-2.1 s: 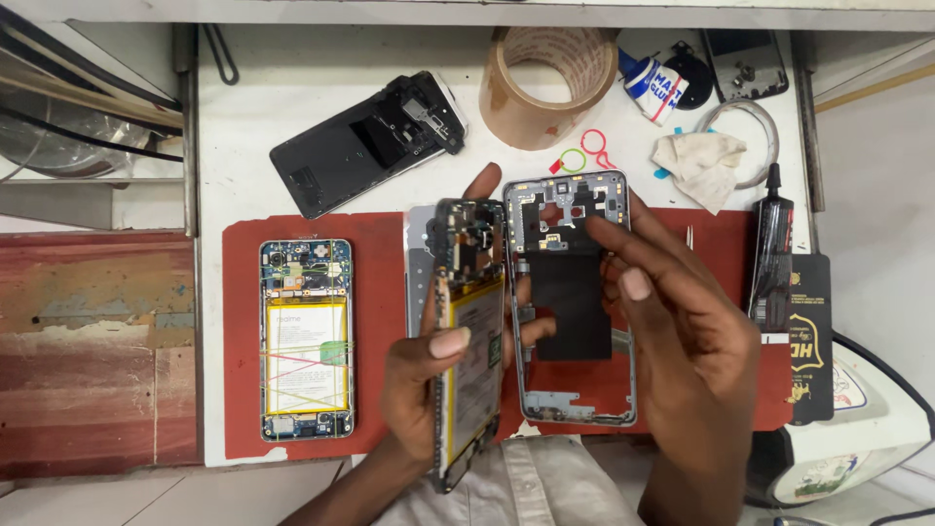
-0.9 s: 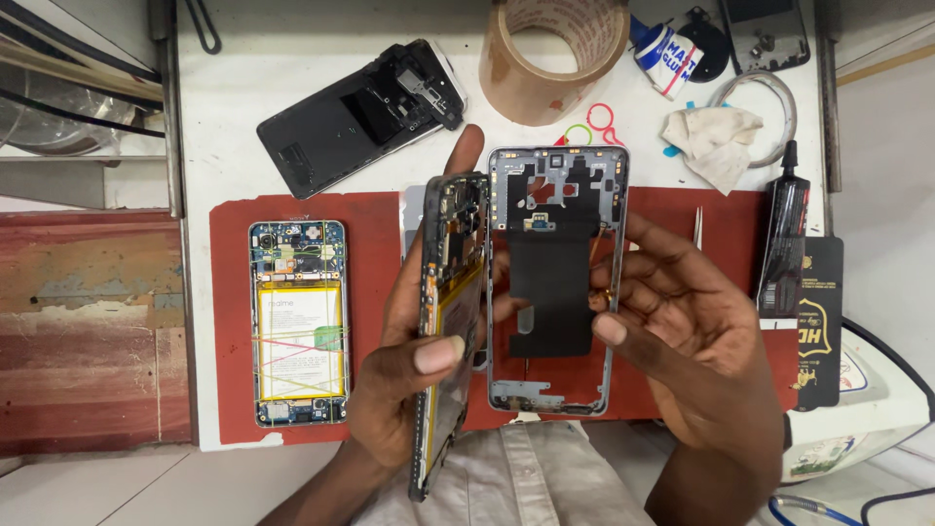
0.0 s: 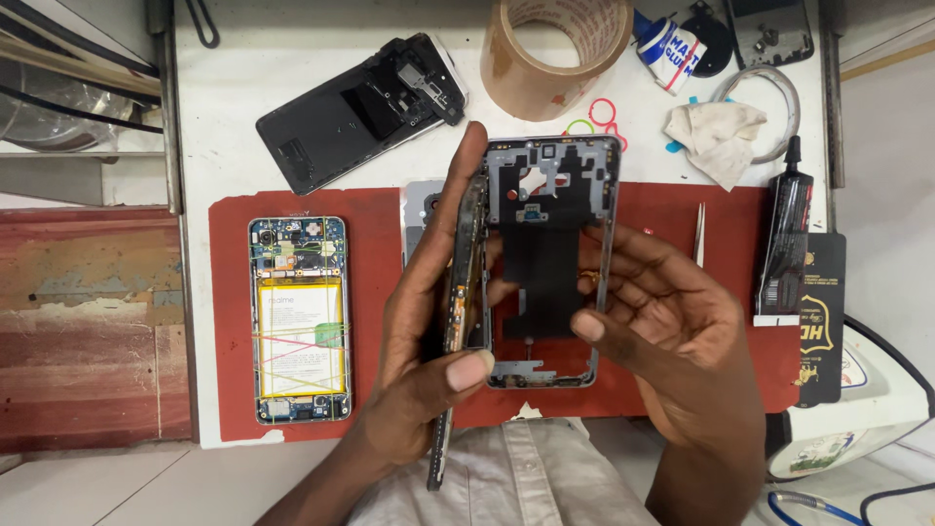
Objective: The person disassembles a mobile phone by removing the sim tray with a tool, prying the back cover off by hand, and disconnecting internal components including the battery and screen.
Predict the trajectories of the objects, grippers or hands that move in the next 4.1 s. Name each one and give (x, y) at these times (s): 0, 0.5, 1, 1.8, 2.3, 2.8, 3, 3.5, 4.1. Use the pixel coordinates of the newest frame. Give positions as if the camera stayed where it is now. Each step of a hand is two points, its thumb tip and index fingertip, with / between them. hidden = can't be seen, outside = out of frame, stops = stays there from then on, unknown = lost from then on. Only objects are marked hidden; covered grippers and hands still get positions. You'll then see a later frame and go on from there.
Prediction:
opened phone body with yellow-edged battery and copper patches: (460, 319) (461, 314) (452, 312) (456, 316) (456, 320) (459, 326) (390, 308) (353, 319) (311, 318)
grey phone midframe with black sheet: (545, 263) (550, 265) (537, 257) (539, 263) (537, 269) (528, 277) (470, 255) (420, 273) (434, 277)
left hand: (496, 353)/(467, 167) (489, 349)/(472, 166) (463, 342)/(461, 167) (463, 351)/(469, 162) (463, 358)/(466, 165) (482, 361)/(471, 167) (395, 336)/(397, 184) (320, 305)/(365, 238) (294, 300)/(301, 160)
right hand: (584, 327)/(604, 232) (589, 323)/(607, 244) (593, 300)/(605, 228) (584, 299)/(597, 237) (588, 294)/(600, 242) (581, 286)/(587, 256) (565, 300)/(557, 255) (503, 320)/(502, 291) (499, 331)/(509, 292)

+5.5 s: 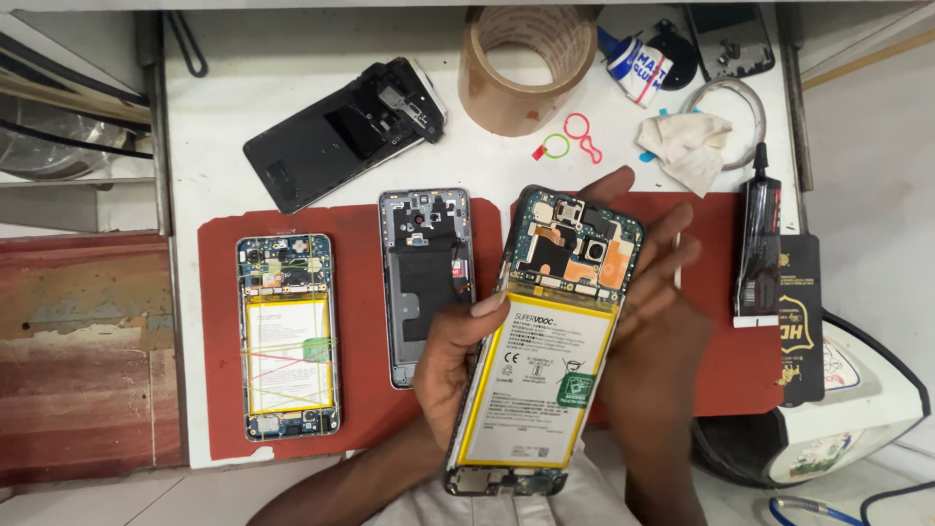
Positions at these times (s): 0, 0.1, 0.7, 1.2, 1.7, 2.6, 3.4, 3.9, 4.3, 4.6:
opened phone body with yellow-edged battery and copper patches: (545, 340) (547, 337) (563, 287) (553, 294) (554, 301) (540, 292) (533, 280) (532, 276) stops
left hand: (513, 343)/(506, 320) (504, 327)/(523, 294) (488, 215)/(484, 140) (586, 270)/(583, 236) (574, 257)/(568, 222) (549, 252)/(552, 224) (478, 262)/(493, 212) (475, 248)/(497, 213) (495, 260)/(519, 292) (499, 251)/(533, 223)
right hand: (612, 269)/(612, 250) (644, 277)/(635, 266) (576, 342)/(594, 277) (568, 343)/(583, 274) (597, 320)/(579, 276) (572, 332)/(572, 272) (553, 326)/(573, 292) (558, 323)/(576, 296) (549, 311)/(566, 290) (552, 310)/(565, 288)

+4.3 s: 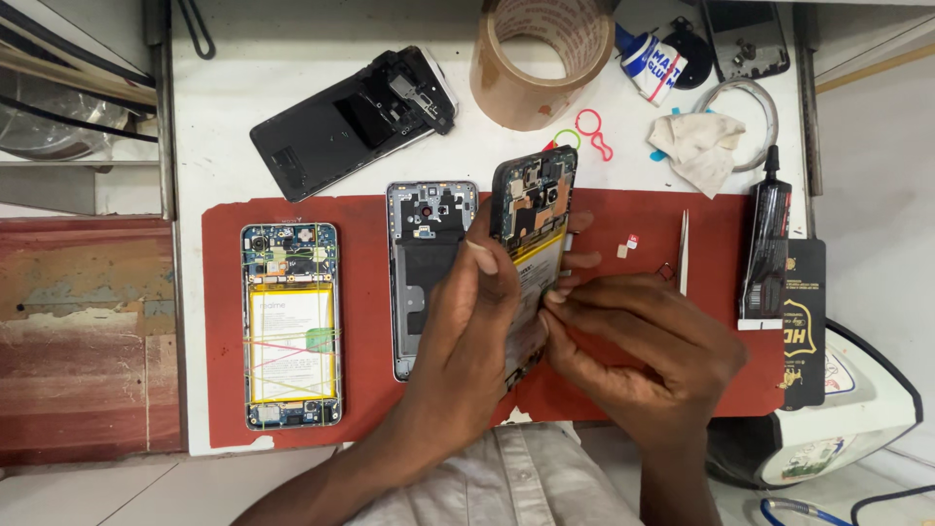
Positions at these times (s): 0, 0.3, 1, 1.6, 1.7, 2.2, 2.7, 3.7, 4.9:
opened phone body with yellow-edged battery and copper patches: (532, 270) (532, 272) (526, 279) (533, 286) (525, 284) (508, 266) (492, 276) (512, 286) (485, 280)
left hand: (497, 261)/(519, 293) (501, 252)/(535, 223) (481, 247)/(551, 239) (487, 271)/(485, 216) (472, 273)/(481, 217) (574, 292)/(533, 211) (543, 294)/(529, 241) (544, 301)/(543, 230) (540, 261)/(513, 182)
right hand: (549, 313)/(567, 293) (552, 312)/(566, 290) (546, 318)/(561, 299) (577, 312)/(589, 304) (579, 304)/(588, 289) (576, 293)/(590, 285) (600, 274)/(584, 267) (565, 279)/(576, 262) (564, 290)/(557, 291)

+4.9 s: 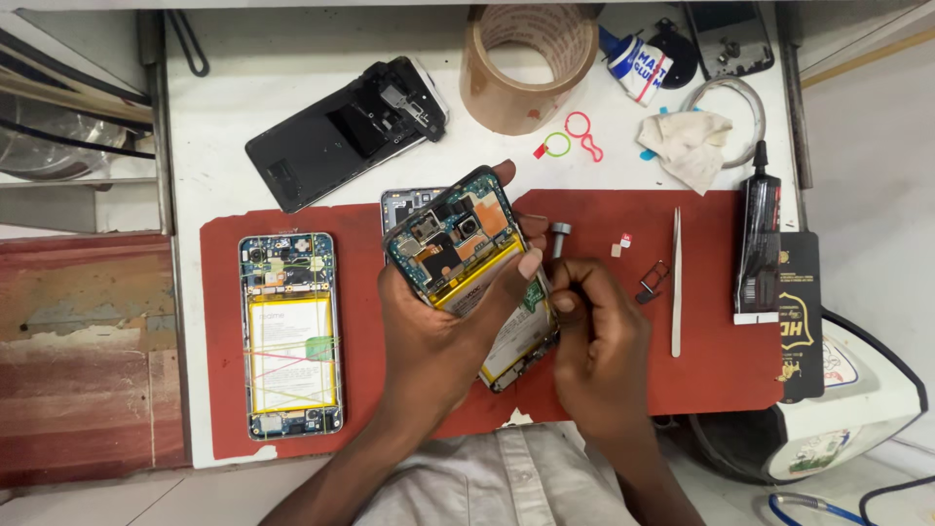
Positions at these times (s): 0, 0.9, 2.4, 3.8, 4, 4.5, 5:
opened phone body with yellow-edged battery and copper patches: (482, 281) (471, 276) (455, 281) (488, 292) (474, 292) (473, 298) (497, 444)
left hand: (533, 258)/(506, 183) (528, 255)/(512, 184) (513, 261)/(481, 182) (544, 271)/(516, 221) (538, 271)/(507, 226) (543, 275)/(527, 242) (562, 493)/(571, 377)
right hand: (561, 289)/(553, 290) (557, 297)/(561, 290) (542, 315)/(595, 254) (585, 272)/(567, 273) (592, 304)/(601, 245) (538, 301)/(541, 277) (552, 421)/(561, 385)

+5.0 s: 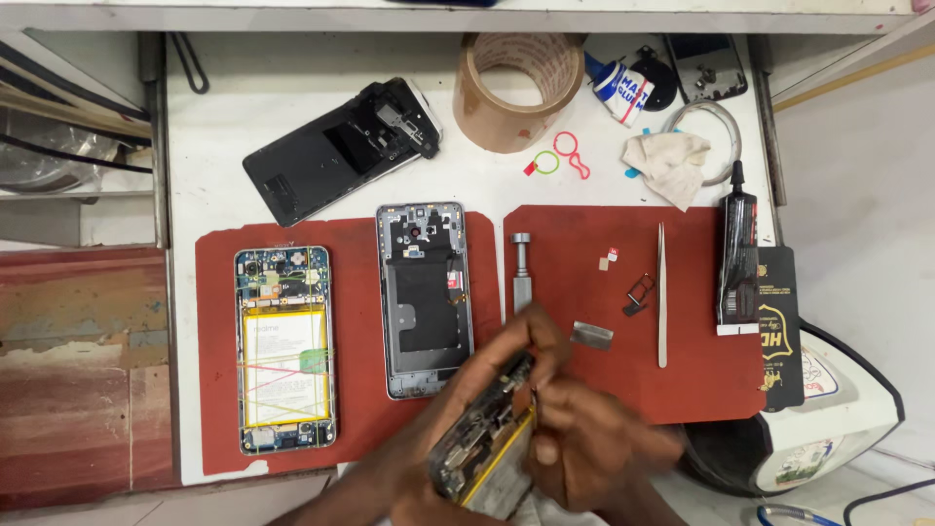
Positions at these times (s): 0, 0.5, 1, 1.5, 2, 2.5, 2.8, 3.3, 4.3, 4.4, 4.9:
opened phone body with yellow-edged battery and copper patches: (489, 450) (533, 410) (529, 418) (521, 330) (512, 316) (527, 332) (523, 335) (516, 327) (509, 341) (506, 342) (488, 332)
left hand: (551, 488)/(559, 381) (597, 450)/(565, 401) (608, 492)/(596, 415) (582, 378)/(572, 320) (598, 347)/(574, 306) (634, 397)/(600, 326) (633, 406)/(598, 324) (557, 360)/(562, 289) (545, 366)/(546, 340) (542, 371)/(539, 347) (545, 392)/(528, 311)
right hand: (542, 429)/(551, 393) (584, 451)/(591, 414) (578, 447)/(578, 420) (570, 315)/(573, 324) (566, 312)/(578, 323) (587, 326)/(595, 334) (591, 321)/(591, 341) (578, 305)/(579, 331) (562, 343)/(576, 354) (564, 342)/(571, 358) (536, 339)/(540, 338)

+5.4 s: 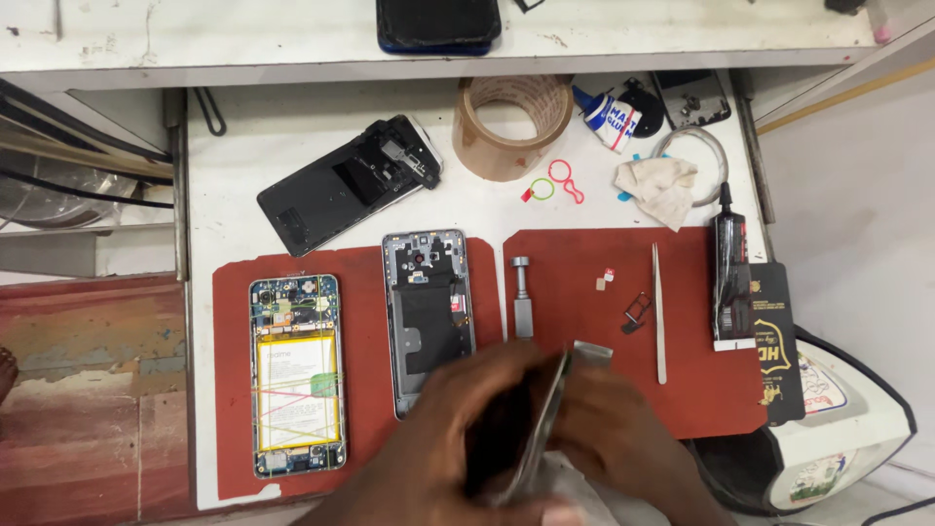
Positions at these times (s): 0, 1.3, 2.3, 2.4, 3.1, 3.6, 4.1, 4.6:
opened phone body with yellow-edged battery and copper patches: (526, 435) (574, 499) (549, 491) (566, 504) (584, 501) (513, 429) (522, 448) (544, 491)
left hand: (539, 496)/(538, 372) outside/(553, 454) outside/(565, 461) outside/(568, 494) outside/(589, 463) (474, 445)/(537, 382) (550, 504)/(544, 459) outside/(572, 440)
right hand: (542, 447)/(535, 416) (609, 524)/(589, 504) (574, 518)/(570, 485) (600, 524)/(577, 500) (637, 522)/(611, 495) (558, 466)/(548, 433) (566, 502)/(559, 461) outside/(576, 500)

